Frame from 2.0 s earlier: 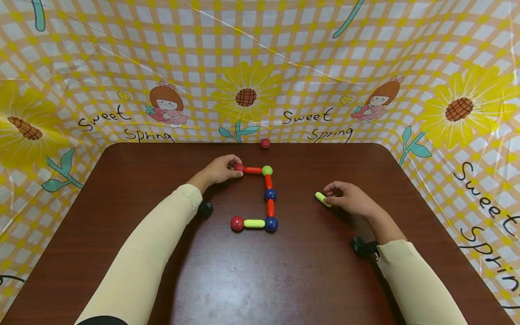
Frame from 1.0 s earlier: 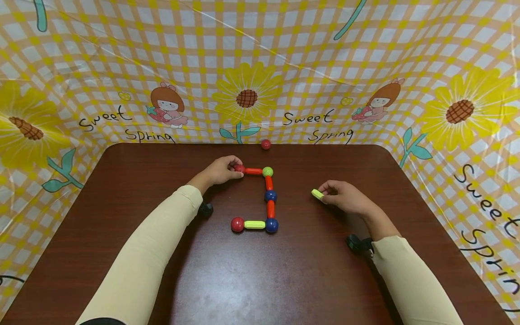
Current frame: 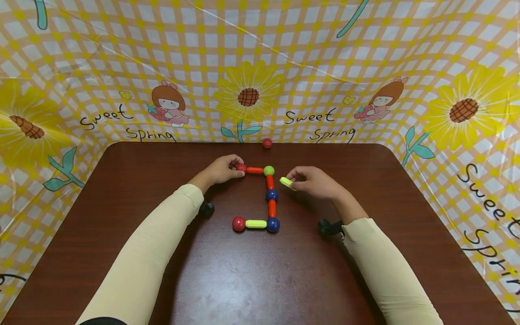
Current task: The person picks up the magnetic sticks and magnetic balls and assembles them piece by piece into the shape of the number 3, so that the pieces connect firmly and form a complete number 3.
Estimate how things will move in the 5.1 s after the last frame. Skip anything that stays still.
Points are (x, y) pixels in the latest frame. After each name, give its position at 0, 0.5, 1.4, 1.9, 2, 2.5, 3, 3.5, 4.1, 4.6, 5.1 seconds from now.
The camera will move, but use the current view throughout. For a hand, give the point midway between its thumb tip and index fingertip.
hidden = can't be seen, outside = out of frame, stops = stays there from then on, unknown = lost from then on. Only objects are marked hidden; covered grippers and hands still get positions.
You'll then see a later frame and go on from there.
yellow-green magnetic stick: (287, 182) (266, 183) (256, 191) stops
right hand: (303, 183) (281, 184) (271, 192) (271, 193) (271, 193) (271, 193) (271, 192) (273, 177) (278, 158) (280, 149) (279, 146)

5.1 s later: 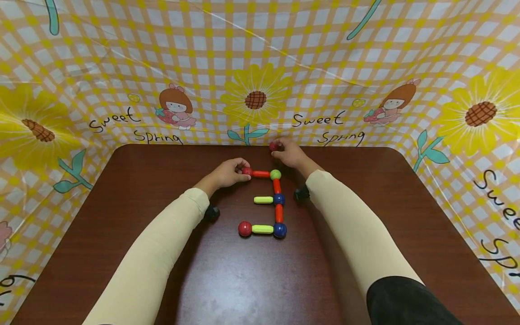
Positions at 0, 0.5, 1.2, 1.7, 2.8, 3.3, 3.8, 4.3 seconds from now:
red magnetic ball: (273, 146) (273, 148) (270, 146) (270, 148) (272, 156) (273, 159) (261, 168) (253, 184)
left hand: (264, 173) (264, 173) (264, 173) (264, 173) (264, 173) (261, 172) (257, 180) (255, 199)
right hand: (286, 149) (287, 151) (284, 150) (284, 150) (281, 156) (283, 158) (272, 169) (264, 185)

